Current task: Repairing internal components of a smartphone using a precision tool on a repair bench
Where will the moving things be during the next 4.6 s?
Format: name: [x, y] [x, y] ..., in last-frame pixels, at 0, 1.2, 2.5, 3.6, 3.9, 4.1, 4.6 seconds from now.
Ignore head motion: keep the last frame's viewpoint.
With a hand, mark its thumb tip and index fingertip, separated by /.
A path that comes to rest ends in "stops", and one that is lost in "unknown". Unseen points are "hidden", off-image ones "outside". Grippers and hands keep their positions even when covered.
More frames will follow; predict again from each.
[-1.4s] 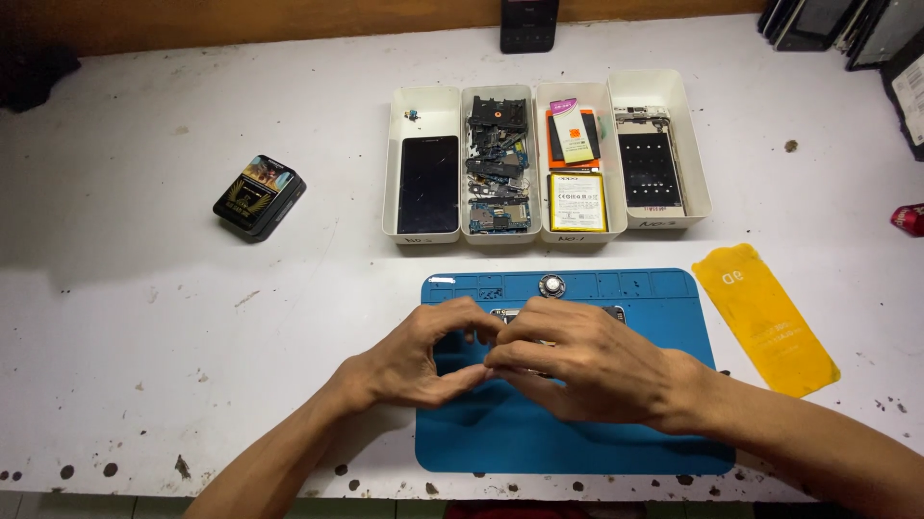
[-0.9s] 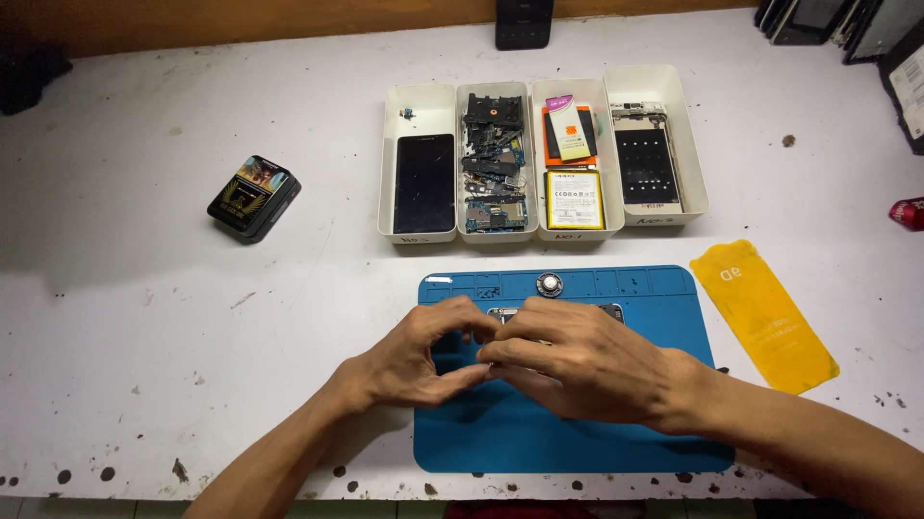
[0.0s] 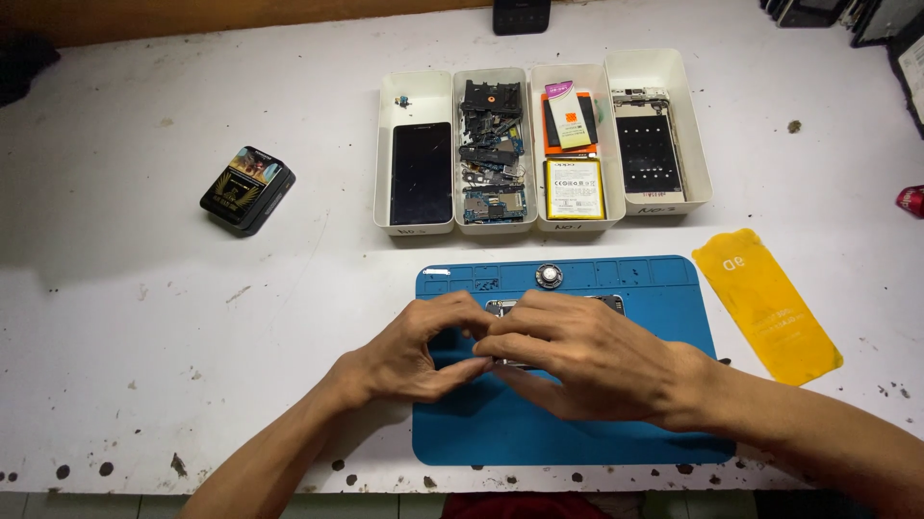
small black precision screwdriver: hidden hidden [533, 266] [593, 252] [604, 261] [607, 259] [598, 259]
left hand: [488, 360]/[502, 334] [493, 361]/[505, 329] [463, 303]/[468, 281] [479, 284]/[478, 275] [476, 282]/[481, 273] [449, 286]/[484, 274] [513, 322]/[537, 285]
right hand: [494, 368]/[480, 352] [495, 364]/[482, 343] [549, 269]/[548, 256] [610, 257]/[611, 242] [626, 258]/[629, 246] [631, 254]/[631, 240] [613, 262]/[606, 250]

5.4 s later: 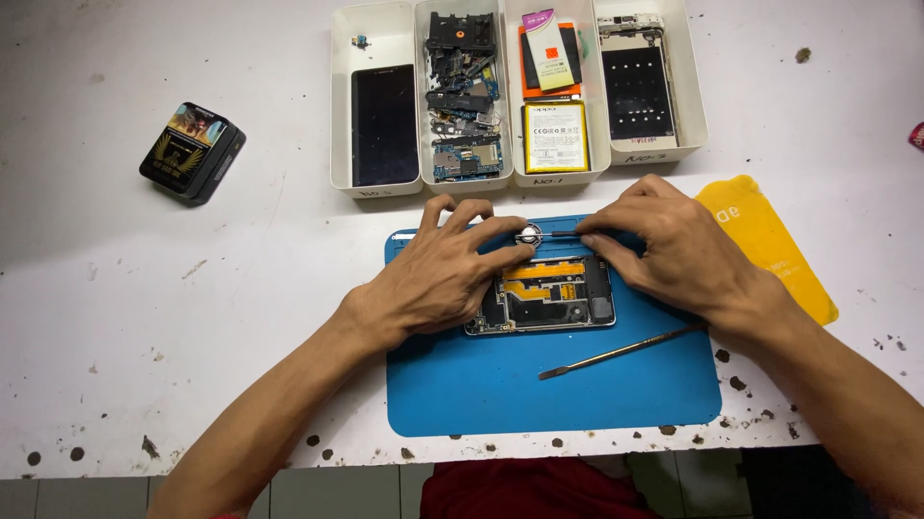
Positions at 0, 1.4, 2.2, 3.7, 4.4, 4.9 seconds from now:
small black precision screwdriver: [580, 232] [588, 223] [589, 223] [579, 227] [590, 215] [578, 225]
right hand: [589, 249]/[578, 224] [600, 225]/[595, 226] [604, 229]/[600, 222] [586, 233]/[576, 226] [608, 223]/[595, 208] [592, 230]/[573, 228]

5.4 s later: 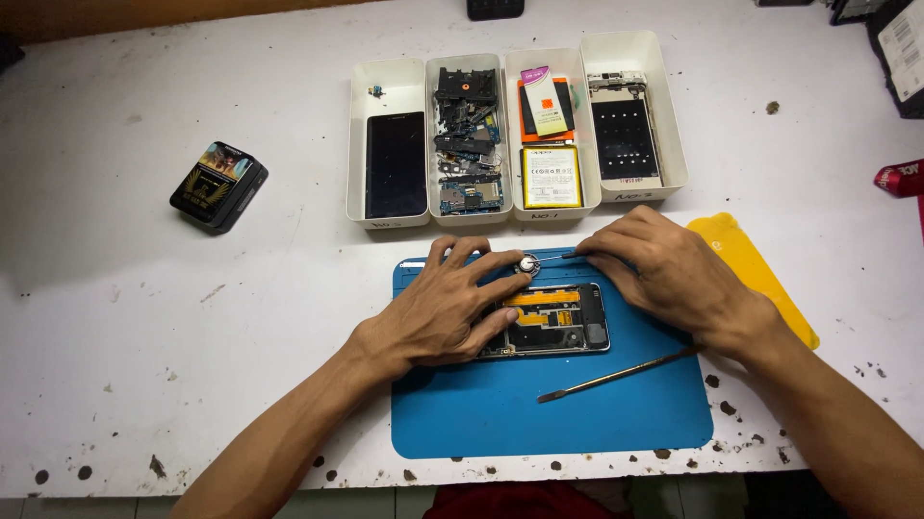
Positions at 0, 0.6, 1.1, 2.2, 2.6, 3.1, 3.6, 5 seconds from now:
small black precision screwdriver: [579, 254] [574, 260] [580, 258] [581, 256] [578, 259] [575, 262] [629, 271] hidden
left hand: [513, 311]/[529, 280] [512, 310]/[529, 280] [513, 310]/[528, 281] [515, 312]/[529, 283] [514, 311]/[529, 282] [510, 302]/[529, 282] [515, 308]/[532, 278] [478, 371]/[477, 298]
right hand: [593, 259]/[583, 253] [581, 268]/[569, 259] [589, 265]/[582, 258] [591, 264]/[586, 256] [587, 264]/[583, 258] [584, 267]/[580, 262] [651, 283]/[634, 265] [605, 365]/[585, 275]

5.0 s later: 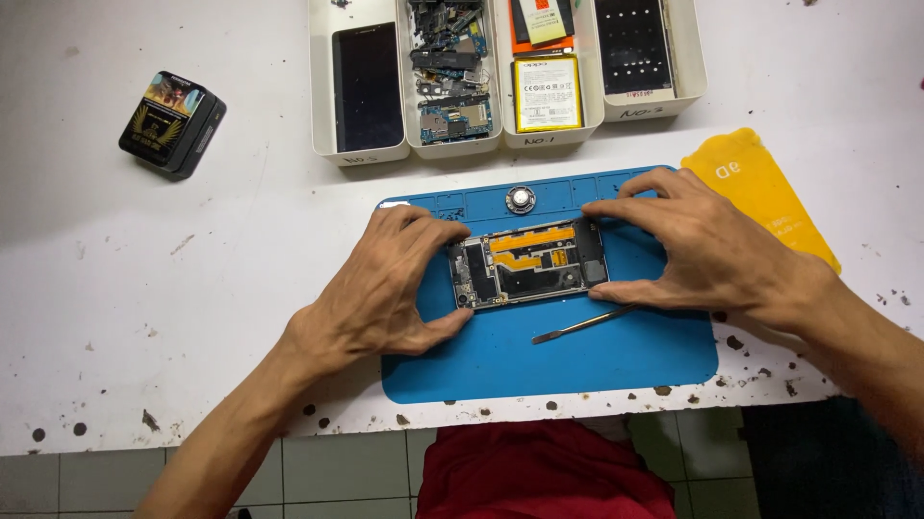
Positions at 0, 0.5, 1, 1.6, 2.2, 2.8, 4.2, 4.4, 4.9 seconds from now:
opened smartphone with orange flex cables: [527, 265] [513, 280] [517, 291] [506, 292] [511, 291] [510, 290] [517, 302] stops
double-ended metal pry tool: [615, 313] [615, 313] [619, 313] [670, 287] [662, 252] [661, 249] [687, 199] [696, 200] [698, 207]
left hand: [469, 313]/[464, 235] [468, 343]/[444, 268] [483, 367]/[462, 289] [459, 349]/[463, 262] [501, 336]/[510, 280] [501, 336]/[510, 280] [529, 362]/[503, 288] [537, 360]/[522, 264] [543, 352]/[540, 263]
right hand: [605, 301]/[585, 205] [602, 296]/[573, 214] [630, 327]/[611, 309] [678, 306]/[667, 281] [656, 277]/[659, 247] [654, 272]/[654, 246] [662, 238]/[663, 209] [653, 242]/[668, 217] [648, 246]/[667, 225]

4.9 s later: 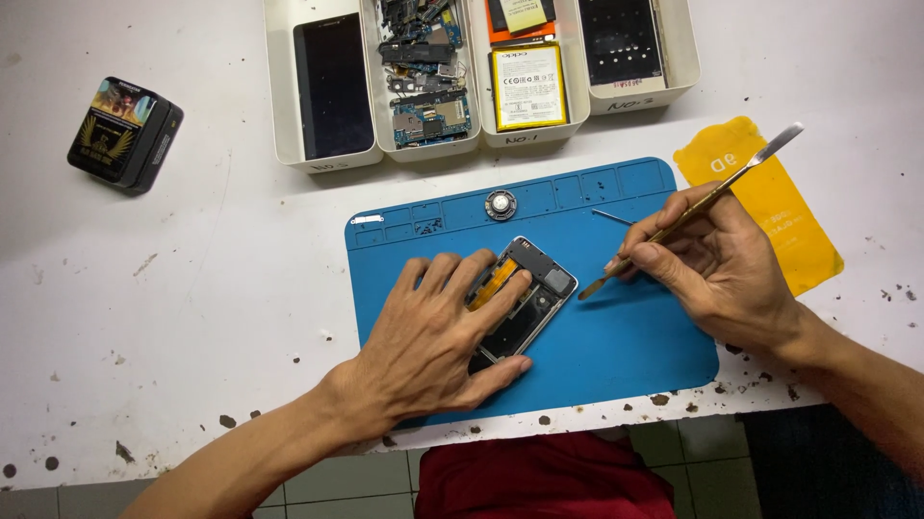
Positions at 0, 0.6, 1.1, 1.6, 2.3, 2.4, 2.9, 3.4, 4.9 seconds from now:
opened smartphone with orange flex cables: [502, 313] [501, 314] [503, 314] [503, 314] [503, 314] [502, 315] [504, 315] [504, 315] [534, 328]
double-ended metal pry tool: [690, 212] [695, 215] [687, 221] [648, 204] [628, 331] [607, 357] [610, 413] [597, 412] [672, 243]
left hand: [531, 368]/[525, 273] [532, 368]/[524, 275] [532, 367]/[514, 265] [532, 365]/[511, 267] [532, 366]/[509, 268] [532, 365]/[509, 268] [532, 364]/[522, 270] [530, 364]/[519, 274] [509, 341]/[509, 277]
right hand: [638, 252]/[657, 229] [642, 247]/[650, 224] [626, 255]/[620, 237] [589, 239]/[587, 219] [592, 314]/[571, 301] [587, 334]/[570, 323] [588, 385]/[572, 368] [588, 386]/[563, 369] [619, 264]/[597, 252]

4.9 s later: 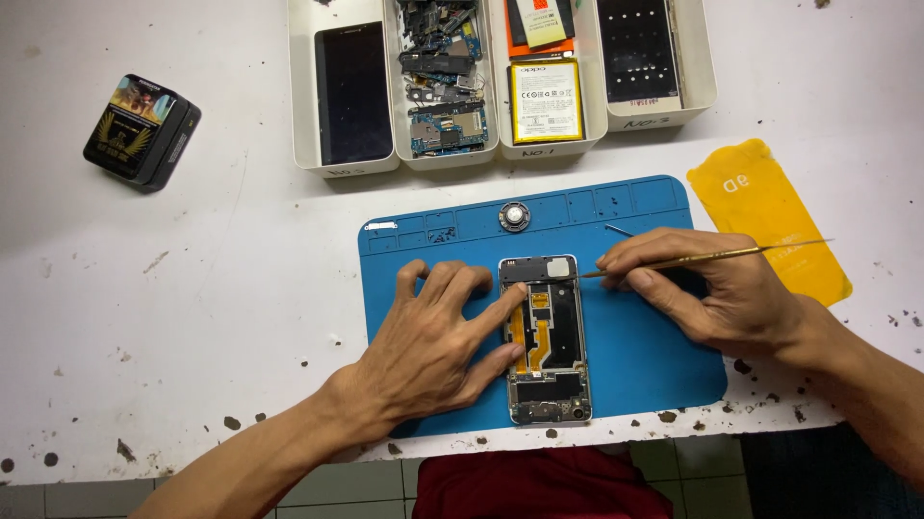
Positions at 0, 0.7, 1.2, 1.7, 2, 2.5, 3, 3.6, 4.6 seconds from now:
double-ended metal pry tool: [686, 261] [679, 317] [628, 372] [630, 376] [626, 380] [625, 354] [594, 374] [609, 339] [663, 282]
right hand: [631, 280]/[610, 266] [632, 315]/[607, 307] [619, 360]/[582, 344] [612, 350]/[575, 336] [604, 356]/[571, 342] [591, 337]/[556, 322] [559, 354]/[533, 333] [583, 317]/[556, 300] [629, 301]/[586, 268]

